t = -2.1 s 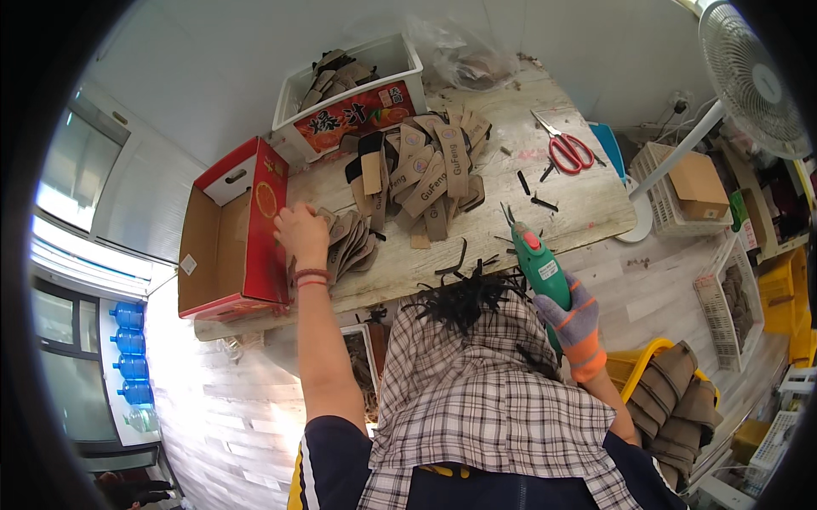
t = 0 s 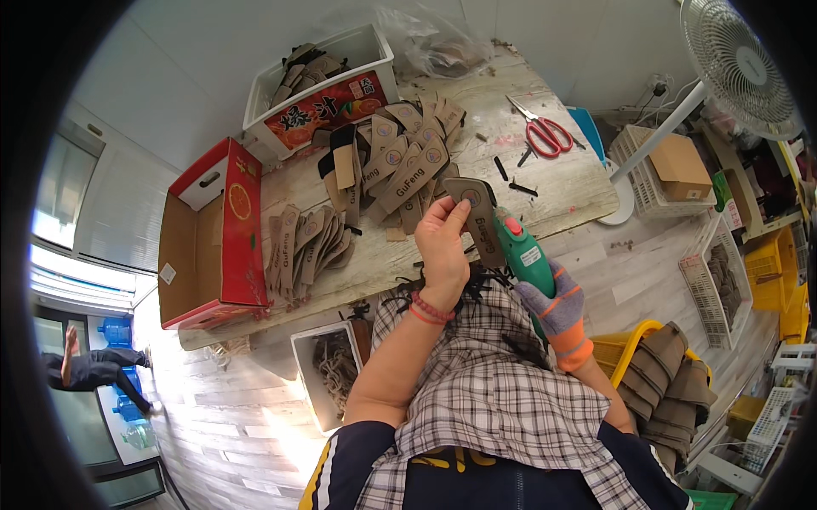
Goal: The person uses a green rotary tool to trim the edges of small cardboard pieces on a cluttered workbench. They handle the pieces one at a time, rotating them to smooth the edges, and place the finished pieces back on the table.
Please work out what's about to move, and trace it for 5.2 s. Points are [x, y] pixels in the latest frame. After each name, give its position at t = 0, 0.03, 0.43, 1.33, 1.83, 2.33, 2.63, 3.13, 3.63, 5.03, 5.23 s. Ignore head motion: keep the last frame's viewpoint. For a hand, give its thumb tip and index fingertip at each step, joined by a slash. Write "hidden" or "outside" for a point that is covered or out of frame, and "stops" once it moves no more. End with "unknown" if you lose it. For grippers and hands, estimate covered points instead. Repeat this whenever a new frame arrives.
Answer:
green rotary cutting tool: [526, 256] [526, 256] [524, 257] [515, 260] [498, 265] [517, 260] [519, 257] [522, 251] [516, 258] stops
brown GuFeng cardboard piece: [480, 219] [480, 221] [466, 223] [407, 223] [427, 235] [306, 222] [297, 231] [283, 247] stops
brown GuFeng cardboard piece: [412, 178] [412, 178] [412, 178] [412, 178] [412, 178] [412, 178] [412, 178] [433, 157] [466, 210] [464, 229] [458, 235]
left hand: [463, 202]/[464, 198] [465, 203]/[466, 199] [457, 206]/[463, 199] [397, 209]/[403, 205] [414, 222]/[417, 218] [298, 212]/[296, 208] [334, 186]/[327, 177] [434, 165]/[428, 160] [446, 193]/[443, 192] [455, 220]/[457, 212] [450, 223]/[453, 216]
right hand: [517, 287]/[531, 261] [517, 287]/[531, 261] [518, 290]/[530, 261] [511, 293]/[520, 263] [496, 300]/[506, 267] [513, 292]/[521, 265] [516, 286]/[525, 261] [516, 282]/[527, 256] [508, 288]/[521, 262] stops

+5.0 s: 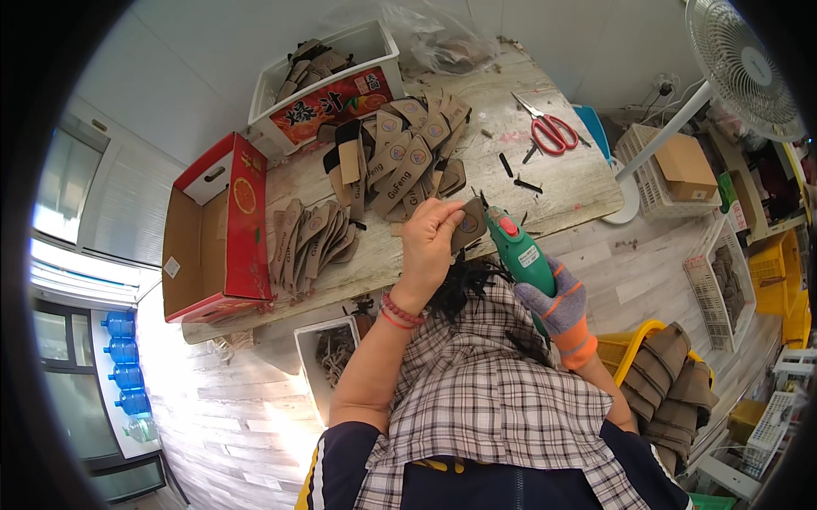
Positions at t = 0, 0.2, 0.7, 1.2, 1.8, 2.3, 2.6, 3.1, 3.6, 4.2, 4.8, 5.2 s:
brown GuFeng cardboard piece: [467, 223] [462, 230] [283, 242] [289, 233] stops
brown GuFeng cardboard piece: [402, 180] [402, 180] [402, 180] [424, 164] [474, 207] [477, 229] [462, 209] [474, 219] [471, 228] [420, 191] [424, 183] [421, 179]
left hand: [460, 215]/[462, 207] [455, 218]/[457, 211] [316, 196]/[309, 190] [424, 162]/[417, 158] [457, 189]/[452, 191] [470, 207]/[470, 203] [454, 194]/[458, 187] [466, 205]/[471, 204] [468, 212]/[472, 216] [437, 213]/[436, 209] [453, 207]/[451, 197] [453, 207]/[450, 196]

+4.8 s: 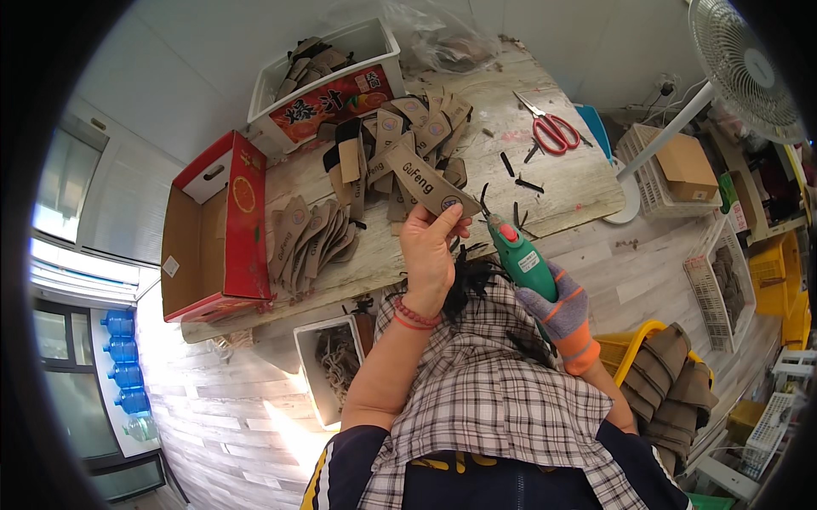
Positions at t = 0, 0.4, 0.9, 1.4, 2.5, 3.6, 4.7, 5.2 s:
brown GuFeng cardboard piece: [425, 182] [422, 179] [318, 211] [289, 233] [289, 233] [289, 233] hidden hidden
brown GuFeng cardboard piece: [391, 156] [391, 156] [391, 156] [397, 152] [468, 208] [465, 219] [287, 232] [287, 232]
brown GuFeng cardboard piece: hidden hidden hidden hidden [387, 153] [387, 153] [392, 133] [392, 126]
left hand: [454, 206]/[452, 197] [454, 206]/[451, 196] [346, 209]/[345, 206] [399, 155]/[392, 147] [450, 195]/[452, 193] [461, 206]/[465, 201] [392, 133]/[382, 121] [391, 134]/[379, 123]

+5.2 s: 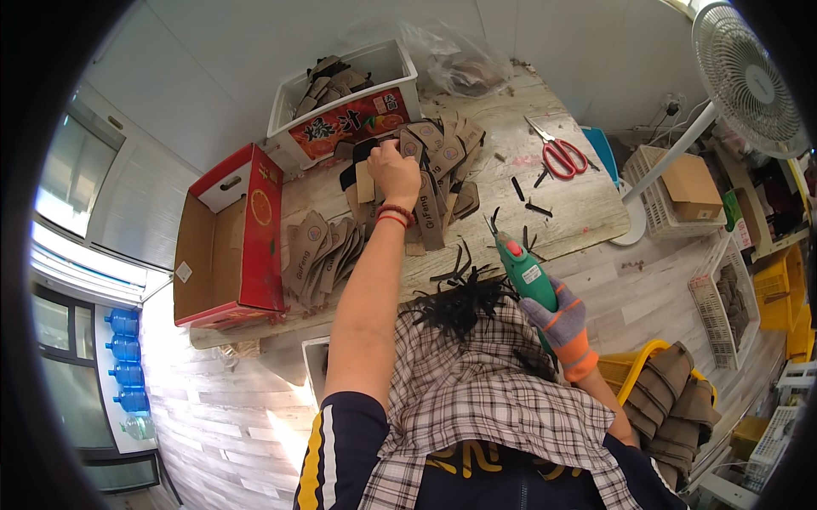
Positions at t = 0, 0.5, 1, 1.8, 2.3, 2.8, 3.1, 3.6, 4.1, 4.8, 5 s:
brown GuFeng cardboard piece: [408, 148] [456, 223] [483, 241] [471, 234] [473, 249] [361, 246] [308, 246] stops
brown GuFeng cardboard piece: hidden [420, 189] [420, 189] [420, 189] [420, 189] [420, 189] [425, 194] [438, 198] [478, 235] [488, 255] [478, 238]
left hand: [407, 156]/[396, 145] [435, 202]/[434, 203] [468, 223]/[468, 225] [461, 223]/[466, 219] [459, 237]/[461, 233] [362, 200]/[350, 199] [421, 192]/[411, 195] [436, 194]/[427, 196] [460, 211]/[458, 210] [478, 231]/[479, 224] [467, 221]/[472, 214]

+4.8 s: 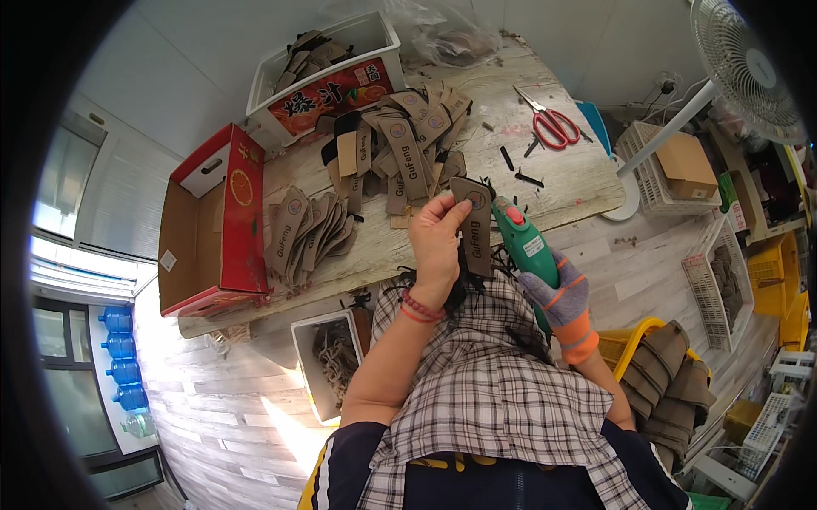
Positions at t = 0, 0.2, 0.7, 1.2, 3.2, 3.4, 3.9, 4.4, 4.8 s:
brown GuFeng cardboard piece: [475, 226] [463, 208] [473, 216] [289, 216] [288, 223] [288, 223] [288, 223] hidden hidden
brown GuFeng cardboard piece: [406, 154] [406, 154] [406, 154] [406, 154] [463, 204] [464, 203] [473, 221] [276, 220] [283, 225]
left hand: [464, 201]/[465, 195] [453, 191]/[458, 184] [466, 202]/[472, 199] [289, 196]/[284, 196] [455, 189]/[463, 184] [453, 190]/[461, 185] [467, 207]/[468, 206] [289, 194]/[279, 191] [393, 126]/[380, 133]

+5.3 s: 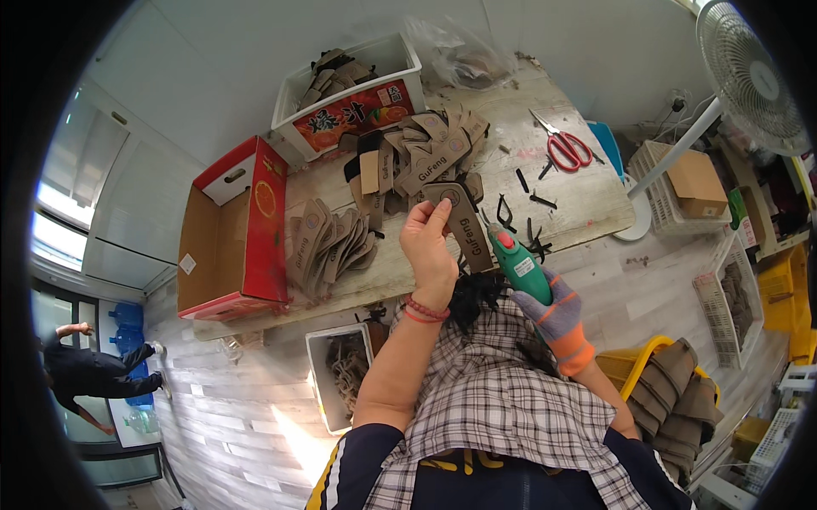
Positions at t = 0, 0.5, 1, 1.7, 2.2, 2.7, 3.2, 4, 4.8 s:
green rotary cutting tool: [520, 268] [524, 268] [523, 269] [527, 269] [532, 268] [541, 263] [527, 263] [534, 264] [534, 264]
brown GuFeng cardboard piece: [465, 226] [476, 236] [464, 241] [474, 247] [309, 224] [309, 236] stops
brown GuFeng cardboard piece: [433, 164] [433, 164] [433, 164] [433, 164] [433, 164] [436, 147] [469, 213] [484, 242] [481, 235]
left hand: [442, 201]/[440, 202] [461, 217]/[458, 218] [456, 220]/[460, 216] [470, 233]/[473, 234] [307, 208]/[308, 202] [461, 150]/[455, 140] [454, 192]/[453, 194] [477, 222]/[480, 216] [479, 224]/[481, 224]
right hand: [514, 297]/[528, 271] [517, 299]/[531, 275] [518, 300]/[529, 276] [524, 301]/[533, 273] [530, 299]/[537, 274] [536, 292]/[545, 272] [522, 292]/[532, 269] [528, 294]/[538, 270] [530, 295]/[540, 271]

